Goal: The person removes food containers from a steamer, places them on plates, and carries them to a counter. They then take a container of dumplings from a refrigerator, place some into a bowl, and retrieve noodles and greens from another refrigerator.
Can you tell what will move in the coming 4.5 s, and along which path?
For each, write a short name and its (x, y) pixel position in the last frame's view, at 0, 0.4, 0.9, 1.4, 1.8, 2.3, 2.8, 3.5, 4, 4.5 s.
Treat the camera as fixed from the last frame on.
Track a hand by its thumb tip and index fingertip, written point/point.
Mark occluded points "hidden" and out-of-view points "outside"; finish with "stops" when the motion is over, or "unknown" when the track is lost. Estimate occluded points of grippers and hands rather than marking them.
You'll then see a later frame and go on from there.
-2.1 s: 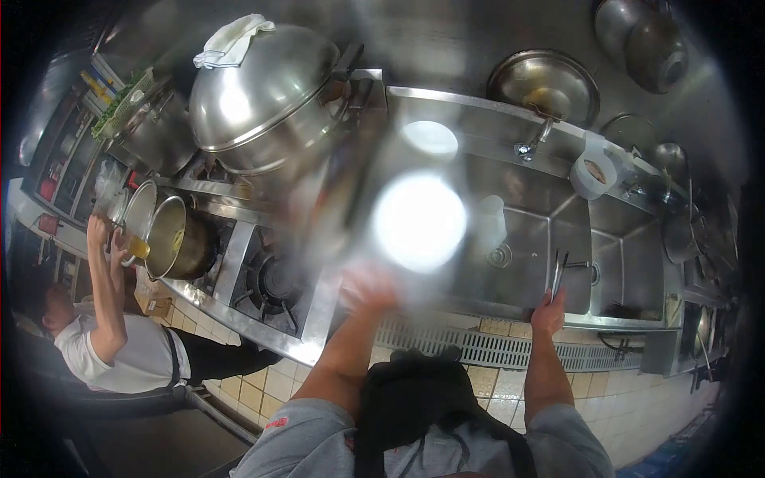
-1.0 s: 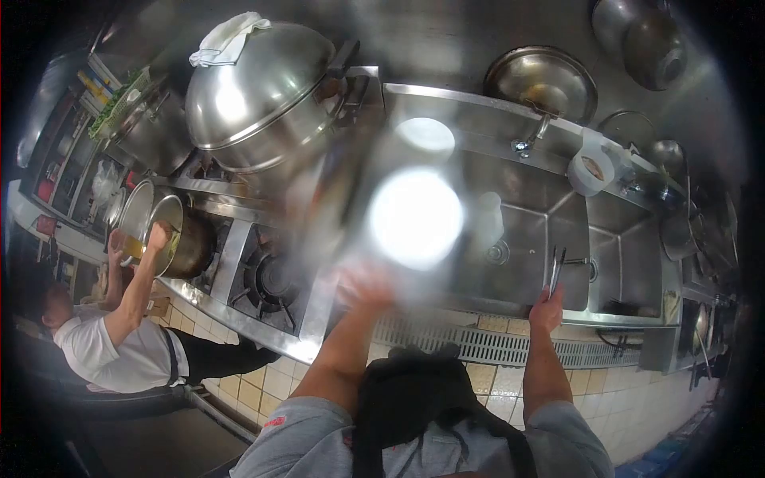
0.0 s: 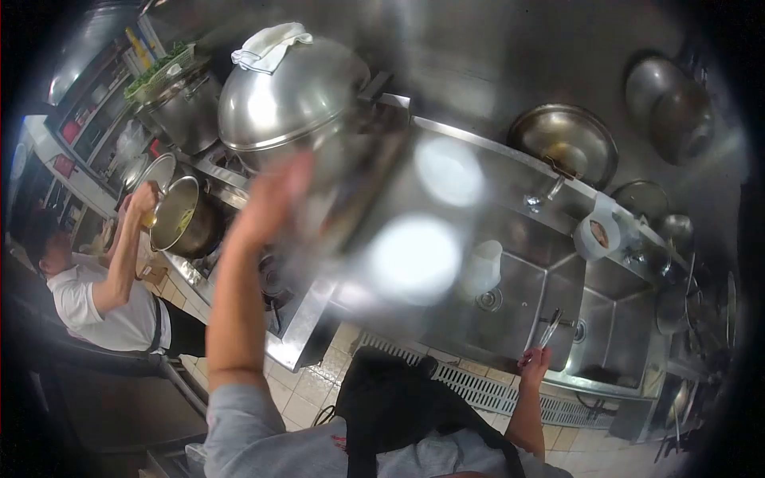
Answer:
domed steel steamer lid: (290, 93) (290, 93) (283, 79) (235, 70) (221, 77) (223, 83) (217, 84) (225, 88) (219, 89) (215, 92)
white cloth: (270, 47) (270, 47) (250, 39) (185, 50) (171, 59) (170, 67) (170, 65) (177, 65) (175, 66) (172, 71)
metal tongs: (549, 331) (551, 293) (540, 207) (372, 54) (365, 46) (356, 37) (348, 28) (435, 228) (382, 88) (285, 96)
bamboo basket of yellow dumplings: hidden hidden hidden (323, 98) (323, 98) (327, 102) (300, 56) (408, 249) stops
left hand: (310, 187)/(314, 175) (270, 23)/(265, 16) (253, 26)/(251, 17) (185, 39)/(187, 31) (171, 46)/(174, 39) (171, 45)/(174, 40) (171, 44)/(173, 39) (173, 44)/(176, 38) (175, 49)/(181, 38) (172, 51)/(177, 39)
right hand: (538, 344)/(533, 346) (548, 309)/(539, 314) (542, 228)/(536, 235) (388, 52)/(404, 50) (357, 59)/(361, 60) (354, 71)/(358, 68) (358, 19)/(372, 15) (451, 225)/(455, 228) (396, 80)/(412, 79) (302, 79)/(311, 81)

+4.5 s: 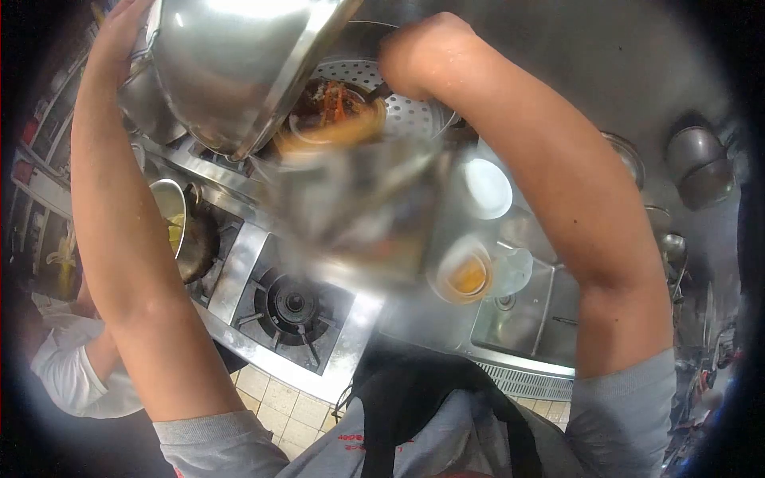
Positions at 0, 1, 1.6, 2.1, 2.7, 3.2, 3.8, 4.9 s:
domed steel steamer lid: (239, 66) hidden (197, 59) (234, 68) (207, 71) (278, 81) (363, 104) (329, 102)
white cloth: (153, 24) hidden hidden (148, 27) hidden hidden (342, 18) (390, 24)
metal tongs: (378, 92) (607, 115) (521, 177) (449, 48) (389, 93) (496, 135) (542, 160) (597, 314)
bamboo basket of chicken feet: (331, 117) (560, 111) (493, 182) stops
bamboo basket of chicken feet: hidden (333, 139) (333, 139) (333, 139) (338, 128) (436, 145) (505, 164) (495, 172)
right hand: (424, 74)/(424, 77) (614, 114)/(623, 113) (528, 178)/(532, 178) (471, 53)/(472, 45) (393, 73)/(398, 65) unknown

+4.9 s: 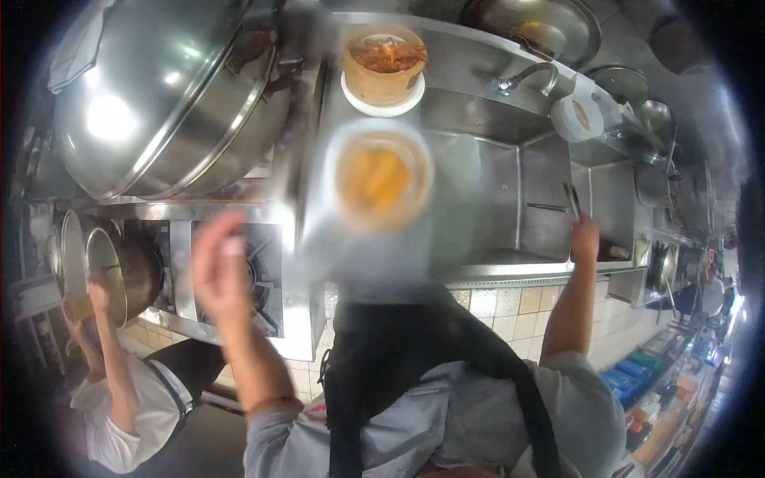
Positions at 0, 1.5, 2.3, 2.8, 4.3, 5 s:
metal tongs: (574, 201) (556, 246) stops
left hand: (230, 236)/(224, 209) (276, 351)/(266, 346) (275, 372)/(255, 369) (325, 420)/(320, 418) (274, 347)/(268, 340) (263, 349)/(262, 341)
right hand: (575, 214)/(580, 210) (563, 253)/(568, 249) (405, 156)/(410, 107) outside (494, 254)/(496, 263) (495, 257)/(497, 268)

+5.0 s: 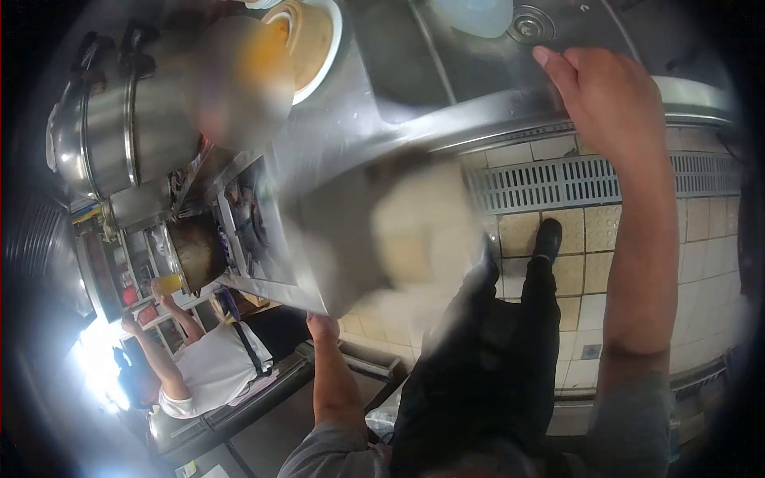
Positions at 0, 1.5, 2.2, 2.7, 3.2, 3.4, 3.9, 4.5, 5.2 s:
left hand: (316, 301)/(318, 292) (320, 300)/(314, 293) (321, 300)/(312, 295) (321, 300)/(314, 294) (318, 329)/(320, 325) (291, 304)/(297, 294) (289, 105)/(292, 102) (260, 0)/(253, 2) (205, 0)/(203, 6)
right hand: (546, 50)/(585, 89) (535, 46)/(585, 91) (534, 46)/(582, 90) (543, 50)/(583, 95) (545, 49)/(573, 80) (544, 45)/(568, 70) (540, 48)/(569, 70) outside outside

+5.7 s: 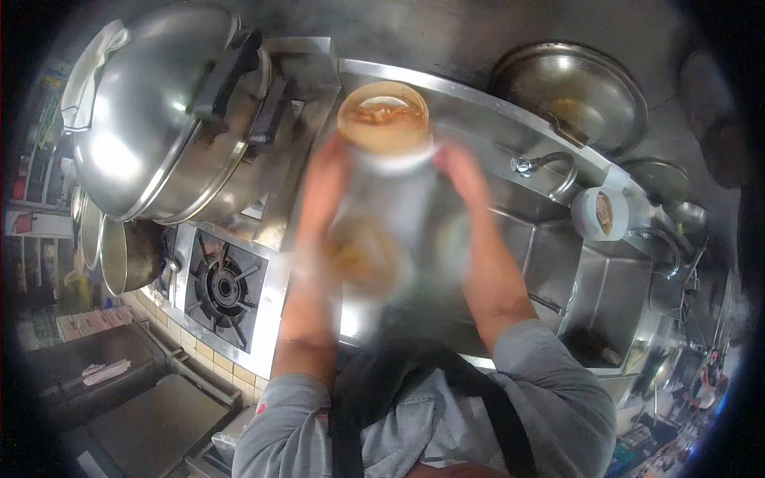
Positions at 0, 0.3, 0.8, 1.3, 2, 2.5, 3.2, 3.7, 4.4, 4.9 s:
bamboo basket of yellow dumplings: (361, 257) (361, 257) (355, 257) (359, 247) (364, 248) (462, 322) (558, 423) (593, 448) (620, 449) (628, 458)
bamboo basket of chicken feet: (386, 140) (385, 139) (384, 139) (398, 144) hidden hidden hidden outside hidden hidden
bamboo basket of chicken feet: (384, 117) (380, 116) (379, 116) (396, 122) (481, 297) (515, 443) outside outside outside outside
white plate: (363, 261) (363, 261) (353, 261) (357, 255) (361, 249) (458, 320) (553, 419) (589, 448) (616, 448) (624, 457)
white plate: (392, 148) (392, 150) (387, 147) (397, 151) (437, 317) (490, 439) outside outside outside outside
left hand: (347, 163)/(337, 138) (343, 163)/(335, 139) (303, 240)/(298, 220) (317, 272)/(316, 264) (335, 261)/(332, 252) (435, 322)/(436, 306) (557, 420)/(562, 410) (601, 443)/(603, 439) (622, 446)/(624, 442) (628, 455)/(630, 453)
right hand: (430, 151)/(433, 146) (426, 155)/(432, 147) (424, 152)/(423, 139) (428, 162)/(434, 149) (508, 352)/(522, 333) (491, 468)/(508, 460) outside outside outside outside

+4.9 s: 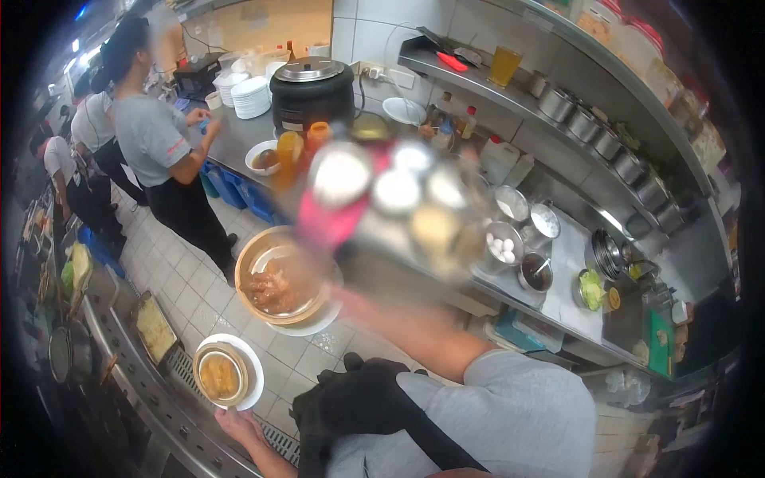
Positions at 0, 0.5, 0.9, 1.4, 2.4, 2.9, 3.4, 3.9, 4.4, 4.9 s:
bamboo basket of yellow dumplings: (221, 374) (174, 325) (140, 261) (130, 222) (149, 128) (161, 115) (162, 115) (162, 115) hidden hidden
bamboo basket of chicken feet: hidden hidden (216, 199) (203, 158) hidden hidden (174, 114) (174, 114) hidden hidden
bamboo basket of chicken feet: (285, 277) (227, 213) (204, 178) (197, 141) (183, 114) (173, 103) (171, 106) (171, 106) hidden hidden
white plate: (229, 373) (180, 325) (144, 262) (133, 225) (150, 130) (160, 118) (162, 118) hidden hidden hidden
white plate: (301, 305) (235, 251) (212, 207) (201, 163) (186, 126) (173, 116) (175, 116) (175, 116) hidden hidden
left hand: (229, 398)/(222, 395) (180, 354)/(174, 353) (140, 283)/(138, 285) (128, 243)/(126, 246) (146, 139)/(144, 141) (154, 124)/(154, 125) (155, 144)/(155, 148) (186, 148)/(194, 151) (242, 61)/(265, 54) (461, 22)/(471, 15)
right hand: (335, 292)/(323, 274) (253, 227)/(250, 215) (220, 195)/(219, 186) (207, 153)/(209, 148) (188, 119)/(192, 118) (180, 107)/(185, 107) (183, 140)/(190, 141) (190, 179)/(199, 181) (205, 344)/(205, 350) (251, 386)/(250, 386)

